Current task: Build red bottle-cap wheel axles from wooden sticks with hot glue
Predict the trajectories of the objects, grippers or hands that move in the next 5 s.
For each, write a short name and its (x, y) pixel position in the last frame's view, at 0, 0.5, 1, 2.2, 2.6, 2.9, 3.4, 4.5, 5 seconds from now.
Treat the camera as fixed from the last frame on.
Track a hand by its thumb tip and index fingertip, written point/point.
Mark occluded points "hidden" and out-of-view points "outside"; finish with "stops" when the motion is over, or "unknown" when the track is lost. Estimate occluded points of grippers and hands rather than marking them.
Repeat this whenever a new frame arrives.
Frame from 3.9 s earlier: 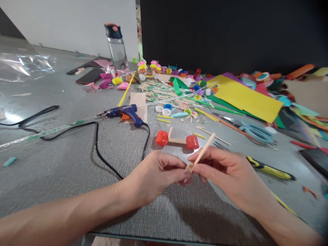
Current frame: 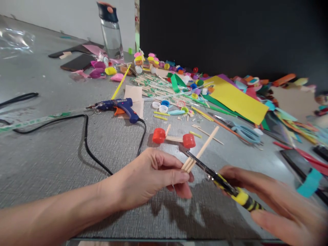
bunch of short wooden sticks: (187, 165) (186, 165) (184, 166) (187, 160) (189, 166) (193, 173) (179, 156) (192, 165) (183, 166)
long wooden stick: (204, 148) (203, 148) (202, 150) (208, 143) (221, 157) (205, 170) (187, 157) (215, 141) (215, 141)
yellow and black cutting pliers: hidden hidden (223, 189) (241, 170) (239, 167) (245, 168) stops
left hand: (194, 177)/(194, 194) (194, 177)/(194, 192) (190, 176)/(189, 195) (191, 169)/(191, 191) (186, 169)/(184, 182) (187, 175)/(188, 177) (173, 164)/(170, 173) (194, 170)/(197, 183) (180, 172)/(181, 172)

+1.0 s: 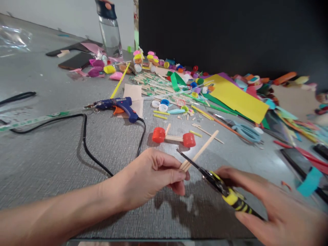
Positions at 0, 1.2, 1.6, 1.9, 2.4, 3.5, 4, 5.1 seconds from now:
bunch of short wooden sticks: (184, 166) (187, 160) (188, 165) (191, 172) (178, 155) (190, 165) (182, 166) (189, 164)
long wooden stick: (202, 150) (208, 143) (221, 156) (205, 170) (187, 156) (215, 140) stops
yellow and black cutting pliers: (223, 189) (241, 169) (240, 166) (246, 167) stops
left hand: (191, 176)/(189, 195) (192, 169)/(191, 191) (186, 169)/(184, 182) (187, 175)/(188, 177) (173, 163)/(170, 173) (194, 170)/(197, 183) (180, 172)/(181, 172) (191, 171)/(191, 184)
right hand: (235, 204)/(217, 171) (237, 178)/(239, 162) (246, 182)/(241, 165) (212, 174)/(201, 165) (198, 157)/(195, 168) (189, 166)/(189, 173) (181, 166)/(184, 178) (191, 159)/(194, 162)

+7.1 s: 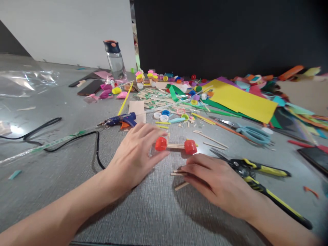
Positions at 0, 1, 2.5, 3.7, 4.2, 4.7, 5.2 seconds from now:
left hand: (168, 151)/(168, 139) (161, 144)/(163, 136) (164, 150)/(167, 144) (163, 148)/(167, 146) (164, 151)/(168, 135) (168, 145)/(170, 142) (167, 143)/(168, 145)
right hand: (187, 177)/(181, 174) (191, 143)/(186, 137) (169, 139)/(167, 139) (170, 140)/(169, 141) (178, 133)/(176, 127) (186, 144)/(182, 144) (186, 147)/(183, 146)

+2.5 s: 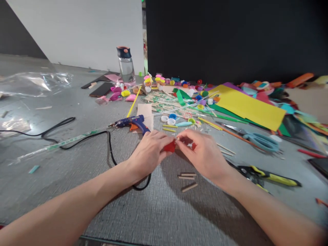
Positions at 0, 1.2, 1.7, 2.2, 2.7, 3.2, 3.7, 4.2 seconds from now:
left hand: (171, 152)/(175, 146) (171, 150)/(175, 148) (171, 154)/(176, 138) (176, 148)/(178, 145) (175, 146)/(177, 148) (176, 140)/(181, 139) (177, 143)/(181, 142) (176, 141)/(180, 137)
right hand: (178, 142)/(176, 142) (179, 143)/(178, 144) (187, 137)/(185, 130) (193, 148)/(189, 148) (193, 151)/(190, 149) (194, 150)/(191, 149) (194, 151)/(192, 149) (194, 150)/(190, 144)

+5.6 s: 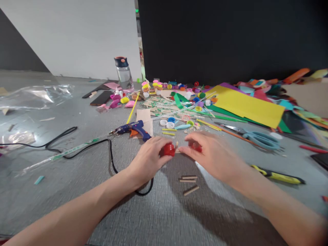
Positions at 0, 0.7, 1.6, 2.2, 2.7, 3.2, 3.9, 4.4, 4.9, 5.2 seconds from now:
left hand: (170, 155)/(174, 145) (174, 158)/(174, 151) (172, 158)/(173, 146) (183, 164)/(181, 160) (186, 180)/(182, 182) (180, 188)/(178, 186) (184, 185)/(181, 186) (171, 153)/(172, 139) (170, 154)/(174, 147) (168, 154)/(173, 147)
right hand: (180, 148)/(185, 145) (179, 145)/(185, 154) (175, 143)/(189, 154) (195, 184)/(195, 183) (197, 175)/(196, 181) (192, 184)/(192, 186) (193, 184)/(193, 188) (204, 163)/(201, 167) (202, 154)/(198, 144) (200, 158)/(197, 150)

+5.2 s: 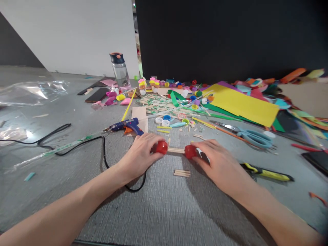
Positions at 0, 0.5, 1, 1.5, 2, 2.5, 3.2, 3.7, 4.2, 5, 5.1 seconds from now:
bunch of short wooden sticks: (182, 174) (182, 174) (181, 174) (181, 173) (182, 171) (182, 174) (184, 170) (191, 185) (188, 184) (192, 182) (191, 181)
left hand: (161, 152)/(166, 145) (162, 155)/(167, 145) (156, 134)/(158, 129) (157, 141)/(163, 139) (180, 181)/(180, 174) (180, 173)/(174, 180) (184, 172)/(183, 184) (191, 194)/(183, 202) (187, 182)/(179, 199) stops
right hand: (193, 156)/(190, 148) (194, 156)/(190, 147) (186, 171)/(184, 171) (187, 175)/(185, 179) (199, 177)/(193, 180) (196, 178)/(187, 181) (189, 171)/(192, 183) (193, 184)/(205, 195) (191, 187)/(202, 197) (193, 182)/(203, 193) (193, 179)/(205, 193)

